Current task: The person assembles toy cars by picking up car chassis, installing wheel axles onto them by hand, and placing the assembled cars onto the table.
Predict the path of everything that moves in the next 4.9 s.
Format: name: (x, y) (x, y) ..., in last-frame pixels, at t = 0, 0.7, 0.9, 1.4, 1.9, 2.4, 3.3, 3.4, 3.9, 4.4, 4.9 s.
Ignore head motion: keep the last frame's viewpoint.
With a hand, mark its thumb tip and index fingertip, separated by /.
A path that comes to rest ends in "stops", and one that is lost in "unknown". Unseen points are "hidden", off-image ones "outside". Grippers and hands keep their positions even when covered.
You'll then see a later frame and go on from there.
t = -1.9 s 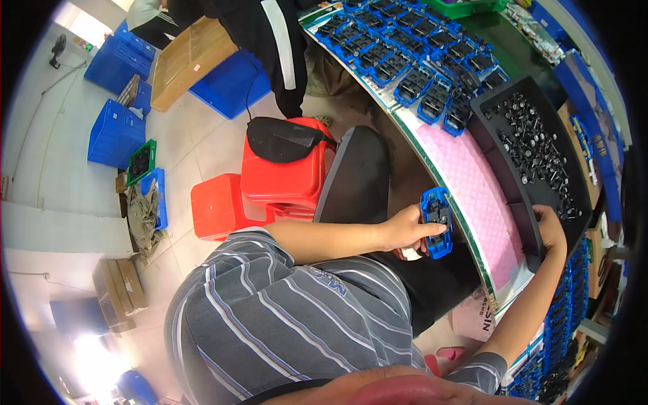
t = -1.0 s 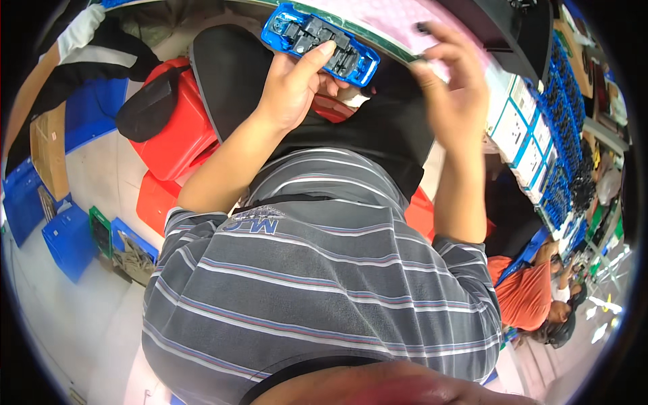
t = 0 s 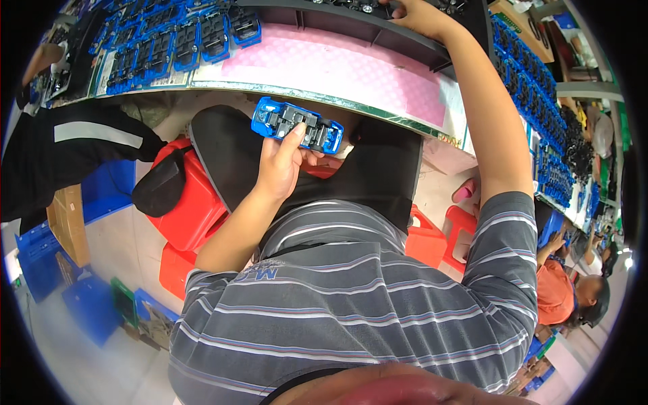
blue toy car chassis: (297, 126) (298, 120) (314, 114) (287, 119) (161, 106) (88, 88) hidden hidden hidden hidden hidden
blue toy car chassis: hidden hidden hidden hidden hidden hidden hidden hidden (541, 165) (436, 116) (314, 119)
axle with two black wheels: (321, 135) (322, 127) (319, 128) (311, 130) (178, 109) hidden hidden hidden hidden hidden hidden
axle with two black wheels: (391, 9) (391, 19) (302, 112) (265, 108) (144, 102) hidden hidden hidden hidden hidden hidden
left hand: (299, 125)/(309, 117) (310, 124)/(315, 112) (327, 127)/(329, 116) (290, 122)/(284, 102) (158, 109)/(155, 101) (84, 84)/(85, 83) (97, 98)/(90, 100) (112, 116)/(108, 115) (202, 125)/(201, 120) (363, 155)/(368, 137) (325, 122)/(330, 119)
right hand: (386, 23)/(388, 9) (397, 16)/(398, 6) (306, 130)/(312, 86) (317, 87)/(326, 66) (358, 66)/(360, 61) (360, 67)/(363, 63) (365, 83)/(369, 75) (387, 94)/(389, 85) (536, 174)/(543, 177) (443, 150)/(450, 147) (386, 10)/(390, 2)

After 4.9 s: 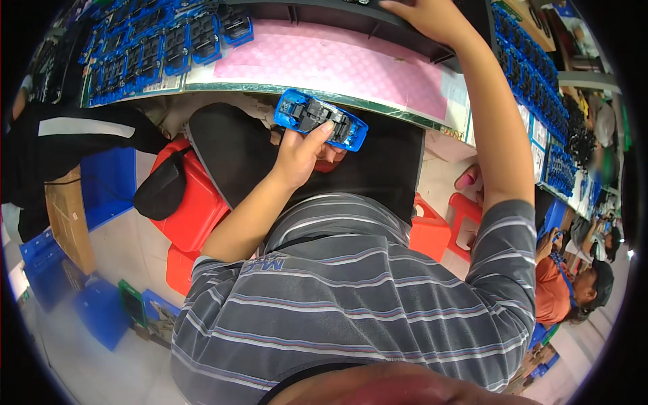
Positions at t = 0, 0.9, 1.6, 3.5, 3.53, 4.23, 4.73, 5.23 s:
blue toy car chassis: (321, 119) (293, 102) (320, 73) (302, 74) stops
axle with two black wheels: hidden (332, 108) (362, 84) (322, 99) (319, 108) (332, 160) (332, 166) (339, 155)
left hand: (331, 121)/(336, 117) (308, 101)/(318, 94) (328, 66)/(304, 50) (309, 118)/(308, 104) (312, 118)/(309, 102) (323, 150)/(319, 133) (330, 153)/(325, 139) (324, 147)/(320, 129)
right hand: (389, 3)/outside (334, 131)/(341, 105) (361, 108)/(365, 89) (325, 126)/(328, 77) (324, 132)/(326, 82) (332, 147)/(331, 124) (330, 147)/(334, 142) (336, 138)/(337, 127)

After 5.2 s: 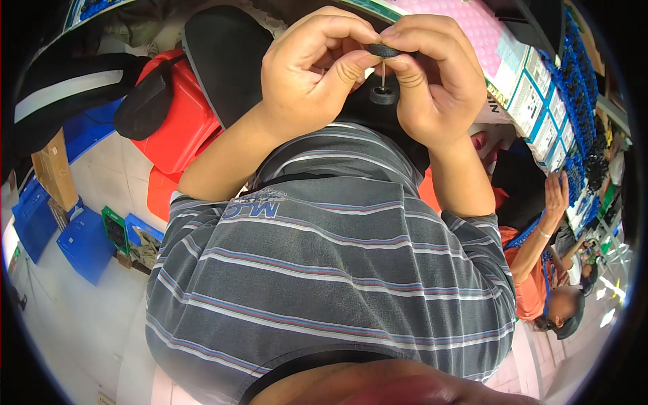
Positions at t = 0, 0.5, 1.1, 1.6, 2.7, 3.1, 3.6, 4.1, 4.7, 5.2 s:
blue toy car chassis: outside outside outside outside (326, 4) (343, 6) (262, 10) (71, 35) hidden hidden
axle with two black wheels: (383, 74) (369, 56) outside (352, 5) (366, 17) (334, 18) (296, 22) (82, 37) hidden hidden
axle with two black wheels: hidden hidden hidden hidden outside outside (236, 1) hidden hidden hidden
left hand: (362, 60)/(361, 35) (363, 42)/(360, 28) (336, 13)/(339, 5) (333, 17)/outside (352, 23)/outside (361, 43)/(364, 46) (262, 15)/outside (64, 38)/(70, 31) unknown
right hand: (386, 51)/(391, 37) (372, 75)/(370, 20) outside (341, 37)/outside outside (317, 22)/outside outside outside outside unknown

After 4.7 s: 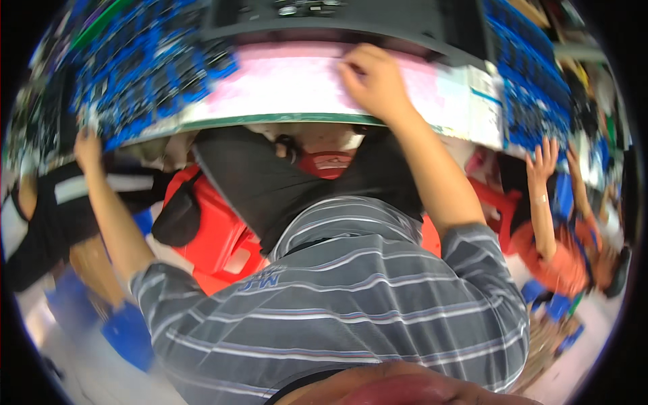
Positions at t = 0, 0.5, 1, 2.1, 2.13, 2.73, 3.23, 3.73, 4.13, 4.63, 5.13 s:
blue toy car chassis: hidden hidden hidden hidden hidden hidden hidden hidden (536, 129) (512, 125) (357, 139)
left hand: (93, 120)/(91, 118) (78, 239)/(61, 165) (155, 396)/(138, 399) outside outside outside/(394, 374) (401, 361)/(433, 298) (359, 182)/(372, 185) (327, 168)/(340, 168) (369, 168)/(375, 168) (375, 154)/(380, 135)
right hand: (346, 68)/(351, 66) (489, 160)/(499, 98) unknown

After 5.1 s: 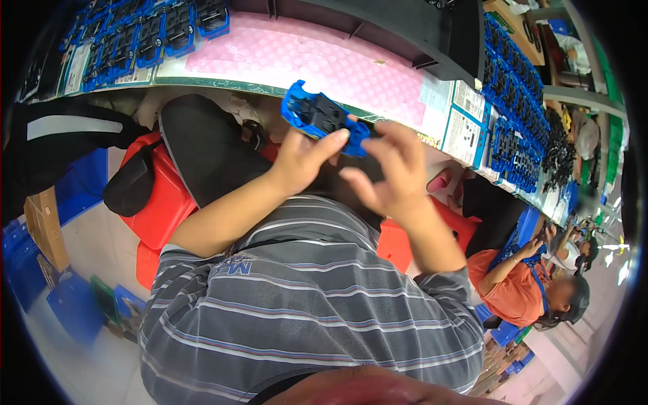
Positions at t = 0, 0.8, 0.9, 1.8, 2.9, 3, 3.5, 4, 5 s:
blue toy car chassis: (326, 119) (289, 127) (289, 126) (289, 111) (269, 114) (270, 113) (266, 113) (280, 108) (78, 84)
axle with two black wheels: hidden outside outside (320, 120) (296, 120) (298, 119) (295, 121) hidden hidden
axle with two black wheels: hidden hidden hidden hidden (402, 3) (405, 4) (387, 17) (252, 110) hidden
left hand: (341, 136)/(350, 120) (304, 139)/(302, 119) (304, 137)/(304, 119) (304, 122)/(298, 97) (282, 124)/(279, 104) (283, 122)/(280, 102) (284, 122)/(284, 112) (295, 136)/(291, 117) (69, 80)/(72, 78)
right hand: (352, 167)/(369, 145) outside (393, 1)/outside (313, 141)/(327, 96) (406, 11)/outside (411, 13)/(414, 2) (381, 29)/(388, 29) (256, 124)/(262, 80) (340, 51)/(348, 53)

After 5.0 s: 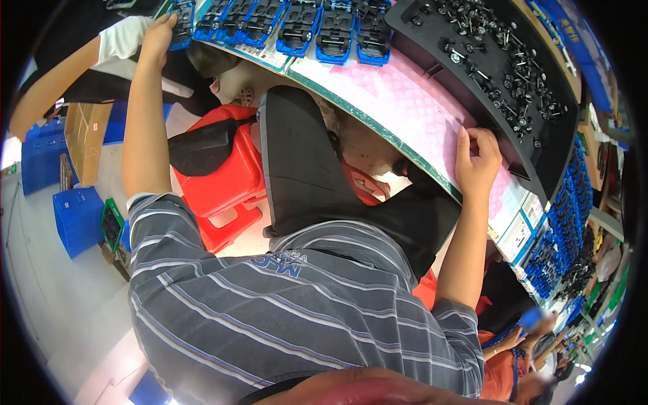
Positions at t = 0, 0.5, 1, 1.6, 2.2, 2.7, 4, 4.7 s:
blue toy car chassis: (182, 22) (193, 2) hidden hidden hidden hidden hidden hidden
blue toy car chassis: hidden hidden (543, 246) (502, 215) (404, 181) (415, 165) (410, 170) (393, 164)
axle with two black wheels: hidden hidden hidden hidden hidden (436, 184) (429, 186) (414, 182)
left hand: (175, 14)/(177, 13) (200, 2)/(194, 0) (261, 85)/(261, 72) (435, 216)/(446, 190) (411, 194)/(412, 159) (423, 182)/(424, 149) (418, 186)/(420, 163) (400, 190)/(400, 134)
right hand: (464, 130)/(468, 134) (469, 136)/(472, 138) (540, 245)/(546, 248) (482, 250)/(493, 250) (539, 136)/(543, 137) (429, 202)/(449, 186) (558, 143)/(563, 144) (411, 188)/(433, 153)

